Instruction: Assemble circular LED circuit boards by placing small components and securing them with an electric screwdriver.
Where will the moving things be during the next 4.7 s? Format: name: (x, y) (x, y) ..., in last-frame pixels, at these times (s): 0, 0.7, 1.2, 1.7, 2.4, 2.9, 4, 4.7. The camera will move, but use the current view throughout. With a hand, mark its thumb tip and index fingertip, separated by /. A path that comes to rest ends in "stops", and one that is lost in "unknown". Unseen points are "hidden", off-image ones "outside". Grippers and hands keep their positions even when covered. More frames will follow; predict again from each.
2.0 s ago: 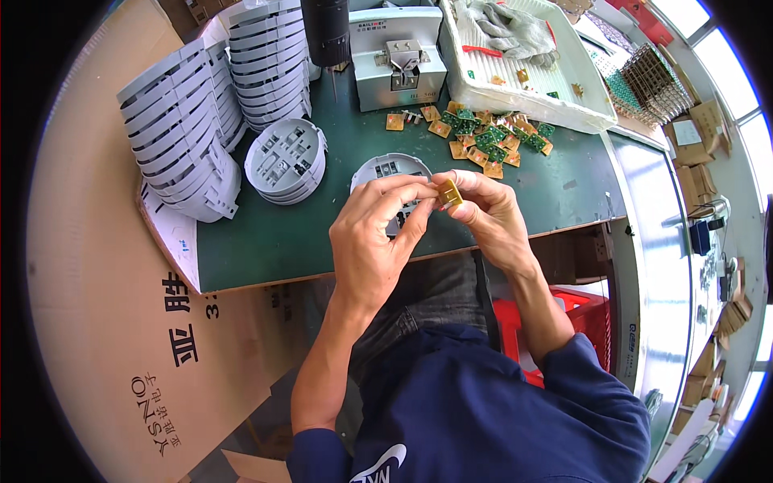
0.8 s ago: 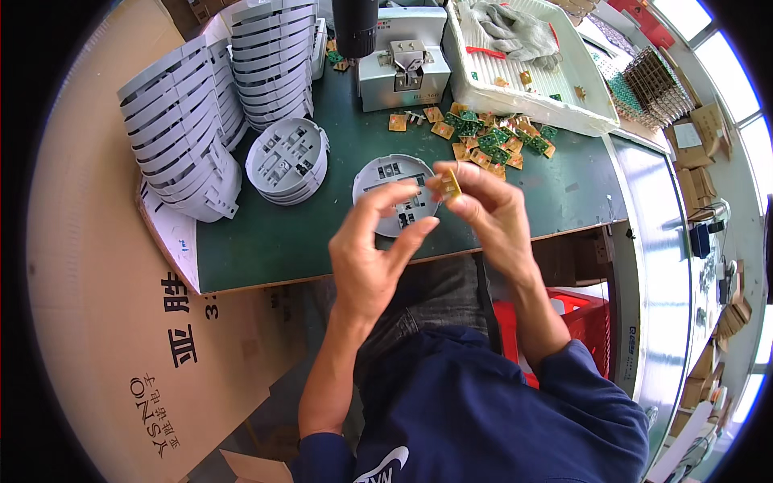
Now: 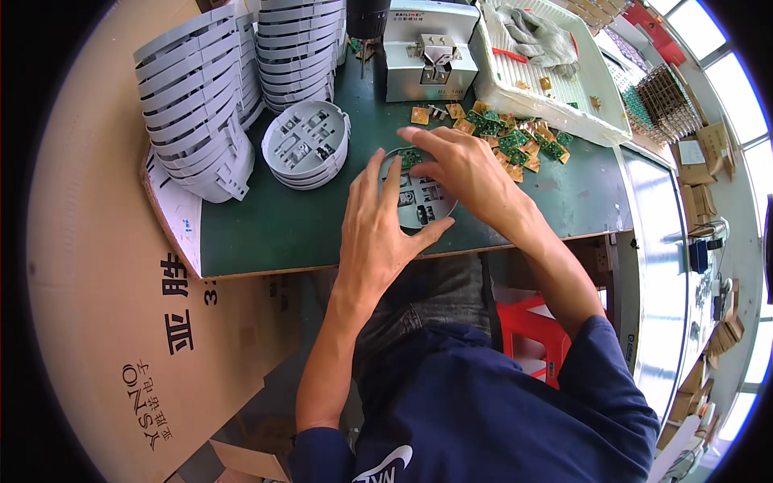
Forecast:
small green and tan circuit board: (411, 159) (411, 160) (405, 163) (412, 165) (425, 163) (427, 168) (436, 189) (449, 177)
left hand: (443, 222)/(393, 159) (438, 221)/(397, 159) (433, 227)/(378, 136) (437, 234)/(383, 136) (423, 183)/(412, 168) (424, 189)/(418, 176) (421, 197)/(419, 184) (430, 204)/(425, 183)
right hand: (421, 170)/(410, 142) (433, 130)/(422, 106) (433, 167)/(409, 159) (446, 166)/(413, 160) (446, 170)/(424, 144) (432, 191)/(417, 155) (435, 208)/(424, 176) (452, 205)/(435, 165)

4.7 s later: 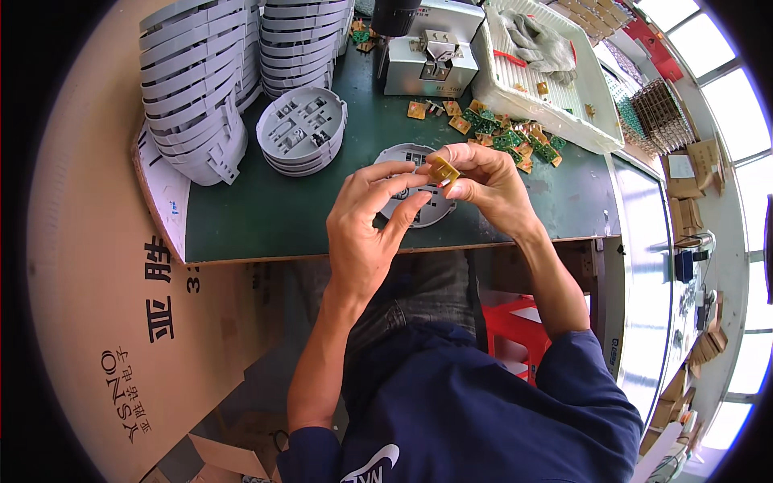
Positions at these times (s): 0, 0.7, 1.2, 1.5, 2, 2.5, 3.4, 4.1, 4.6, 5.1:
small green and tan circuit board: (443, 171) (419, 152) (416, 154) (416, 156) (412, 157) (413, 157) (426, 164) (422, 173) (419, 173) (432, 152)
left hand: (422, 197)/(419, 176) (442, 224)/(387, 147) (441, 218)/(403, 156) (440, 219)/(404, 160) (438, 220)/(398, 159) (439, 221)/(398, 158) (418, 181)/(411, 165) (417, 187)/(413, 180) (413, 187)/(408, 178) (437, 207)/(398, 151)
right hand: (444, 199)/(429, 159) (430, 166)/(425, 135) (427, 166)/(421, 137) (432, 170)/(429, 154) (430, 168)/(430, 156) (430, 167)/(426, 150) (435, 182)/(420, 143) (430, 189)/(417, 161) (426, 187)/(413, 160) (439, 173)/(434, 141)

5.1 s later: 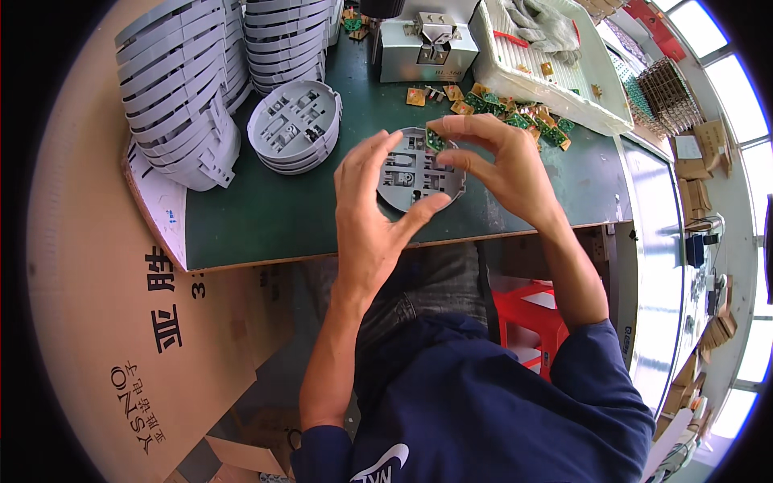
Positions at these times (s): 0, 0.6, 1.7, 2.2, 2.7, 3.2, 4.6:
black electric screwdriver: (382, 8) (382, 8) (382, 8) outside outside (502, 33) (449, 21)
left hand: (443, 198)/(398, 141) (448, 204)/(394, 134) (454, 205)/(406, 144) (453, 202)/(405, 145) (454, 203)/(407, 146) (454, 202)/(402, 144) (444, 188)/(382, 117)
right hand: (443, 162)/(436, 128) (432, 151)/(427, 125) (449, 142)/(432, 113) unknown

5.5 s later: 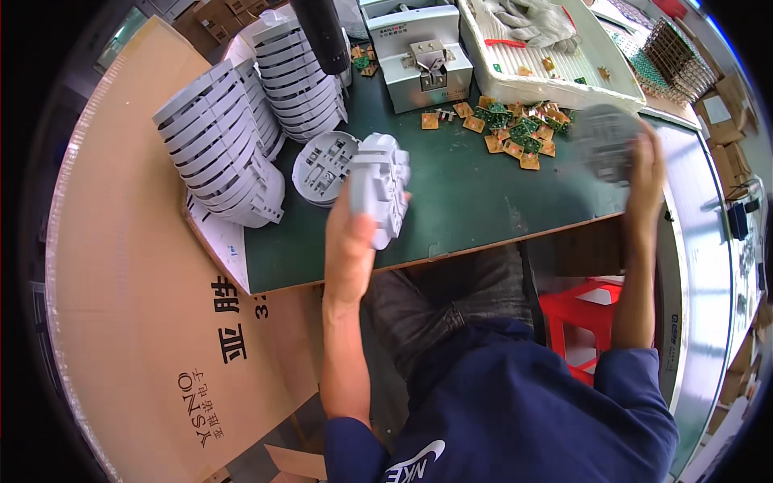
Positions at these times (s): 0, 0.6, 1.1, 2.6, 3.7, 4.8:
round gray plastic housing: (606, 144) (653, 218) (690, 337) stops
round gray plastic housing: (379, 191) (395, 169) (386, 179) (444, 170) stops
small green and tan circuit board: hidden hidden hidden (460, 183) (475, 190) (499, 187)
left hand: (365, 215)/(374, 148) (314, 165)/(407, 128) (306, 175)/(403, 136) (451, 175)/(457, 175) (457, 196)/(453, 178) (475, 204)/(478, 185)
right hand: (634, 137)/(628, 122) (702, 196)/(714, 188) (519, 164)/(518, 149) (463, 202)/(465, 147) (475, 215)/(469, 174) (500, 213)/(481, 172)

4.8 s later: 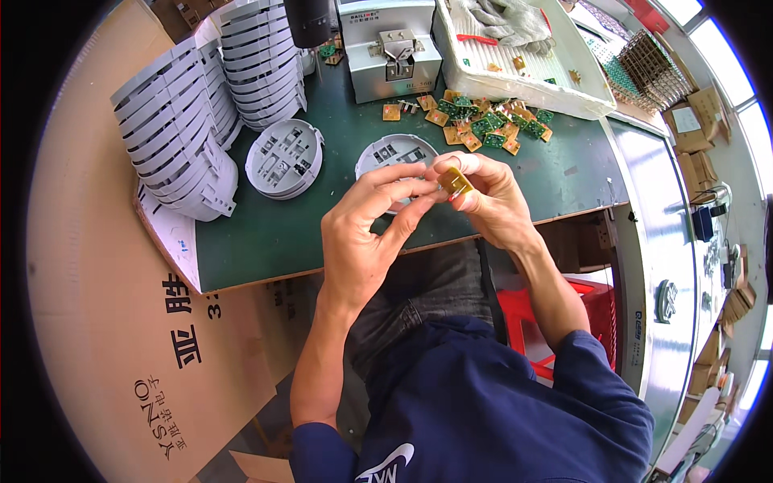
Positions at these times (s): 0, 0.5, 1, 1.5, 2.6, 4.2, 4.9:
black electric screwdriver: (308, 23) (308, 23) (308, 23) (308, 23) outside (403, 60) (388, 64)
small green and tan circuit board: (454, 182) (447, 189) (407, 131) (386, 153) stops
left hand: (428, 201)/(431, 181) (426, 202)/(427, 189) (442, 213)/(368, 147) (428, 208)/(371, 144) (429, 214)/(375, 158) unknown
right hand: (455, 210)/(435, 167) (448, 214)/(432, 175) (414, 146)/(403, 115) (397, 160)/(382, 136) outside (353, 38)/(358, 27) (331, 66)/(347, 57)

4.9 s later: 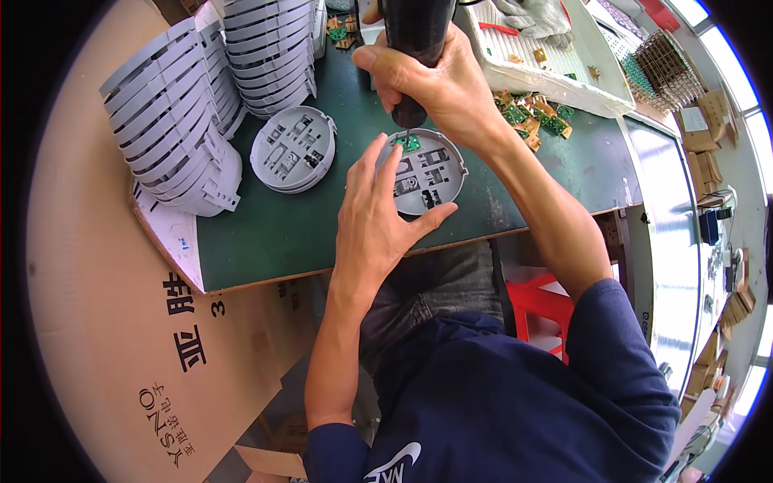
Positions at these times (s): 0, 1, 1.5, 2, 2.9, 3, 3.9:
black electric screwdriver: (415, 51) outside stops
round gray plastic housing: (422, 173) (420, 179) (671, 191) (695, 315) stops
round gray plastic housing: (294, 147) (319, 152) (335, 157) (336, 156) (289, 451) outside hidden
round gray plastic housing: hidden hidden (274, 161) (274, 161) (274, 161) (274, 161) (305, 141)
left hand: (447, 207)/(396, 147) (324, 183)/(288, 114) (252, 162)/(346, 118) (252, 162)/(347, 119) (286, 472)/(273, 446) outside (343, 164)/(276, 125)
right hand: (355, 50)/(370, 41) (423, 212)/(411, 152) (684, 196)/(680, 192) (608, 155)/(607, 129) (496, 125)/(502, 120) (494, 125)/(499, 120) (486, 149)/(489, 120)

